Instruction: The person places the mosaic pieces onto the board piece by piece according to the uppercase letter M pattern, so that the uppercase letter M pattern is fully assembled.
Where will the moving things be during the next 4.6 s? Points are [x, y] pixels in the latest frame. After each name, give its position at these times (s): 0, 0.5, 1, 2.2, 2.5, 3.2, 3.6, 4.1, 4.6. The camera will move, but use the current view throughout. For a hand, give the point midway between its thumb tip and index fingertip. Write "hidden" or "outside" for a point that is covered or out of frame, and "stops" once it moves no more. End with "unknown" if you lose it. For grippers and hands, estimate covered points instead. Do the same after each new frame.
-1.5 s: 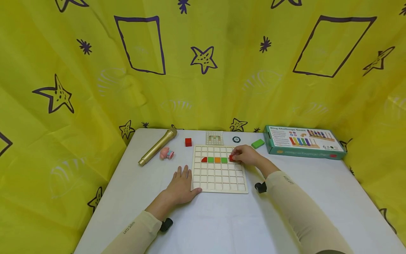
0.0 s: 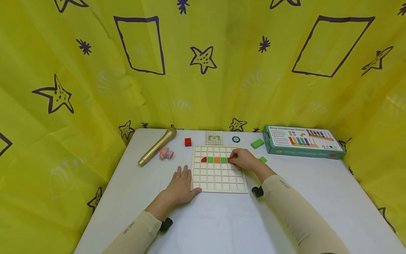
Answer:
right hand: [233, 160] [233, 160] [234, 159] [256, 161] [259, 163] [267, 161] [267, 161] [266, 161] [263, 158]

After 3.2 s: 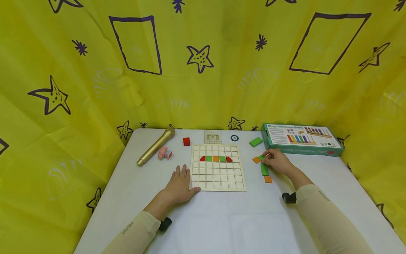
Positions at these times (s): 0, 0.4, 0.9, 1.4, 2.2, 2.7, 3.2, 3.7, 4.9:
green square mosaic tile: [261, 158] [261, 157] [261, 158] [257, 157] [238, 154] [227, 156] [217, 159] [210, 162] [202, 164]
right hand: [265, 160] [265, 159] [265, 159] [262, 157] [242, 154] [232, 155] [221, 158] [213, 159] [205, 164]

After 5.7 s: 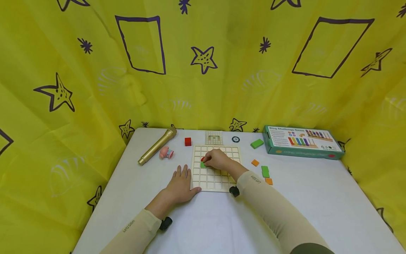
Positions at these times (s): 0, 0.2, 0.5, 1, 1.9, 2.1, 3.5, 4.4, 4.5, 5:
green square mosaic tile: [265, 169] [265, 169] [265, 169] [265, 169] hidden hidden [265, 168] [261, 165] [258, 163] [248, 161]
right hand: [206, 165] [207, 164] [211, 163] [222, 161] [241, 161] [244, 162] [267, 167] [264, 165] [262, 163] [252, 160]

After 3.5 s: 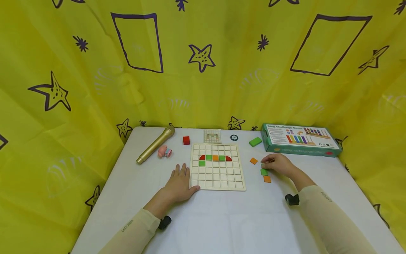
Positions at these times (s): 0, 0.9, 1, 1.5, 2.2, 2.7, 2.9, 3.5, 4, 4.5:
green square mosaic tile: [263, 166] [259, 163] [257, 161] [246, 159] [237, 157] [232, 158] [230, 158] [225, 159] [221, 161] [217, 162]
right hand: [265, 166] [263, 163] [260, 161] [250, 158] [241, 156] [235, 157] [233, 157] [230, 158] [225, 160] [221, 161]

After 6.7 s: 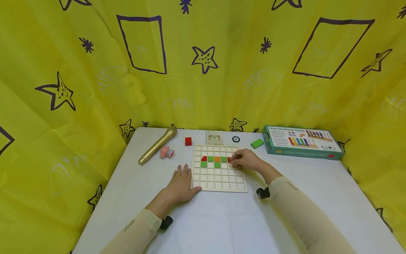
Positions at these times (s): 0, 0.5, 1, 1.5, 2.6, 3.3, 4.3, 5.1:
green square mosaic tile: [265, 175] [265, 175] [265, 175] [265, 175] [266, 174] [262, 173] [250, 166] [238, 164]
right hand: [234, 163] [245, 166] [254, 168] [260, 171] [268, 176] [264, 173] [252, 164] [241, 162]

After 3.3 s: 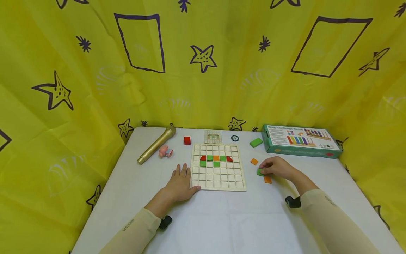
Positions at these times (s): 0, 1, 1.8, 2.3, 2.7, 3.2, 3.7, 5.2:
green square mosaic tile: [261, 172] [248, 165] [237, 163] [232, 163] stops
right hand: [263, 172] [251, 163] [240, 161] [235, 161] [233, 162] [233, 164] [233, 165] [248, 161]

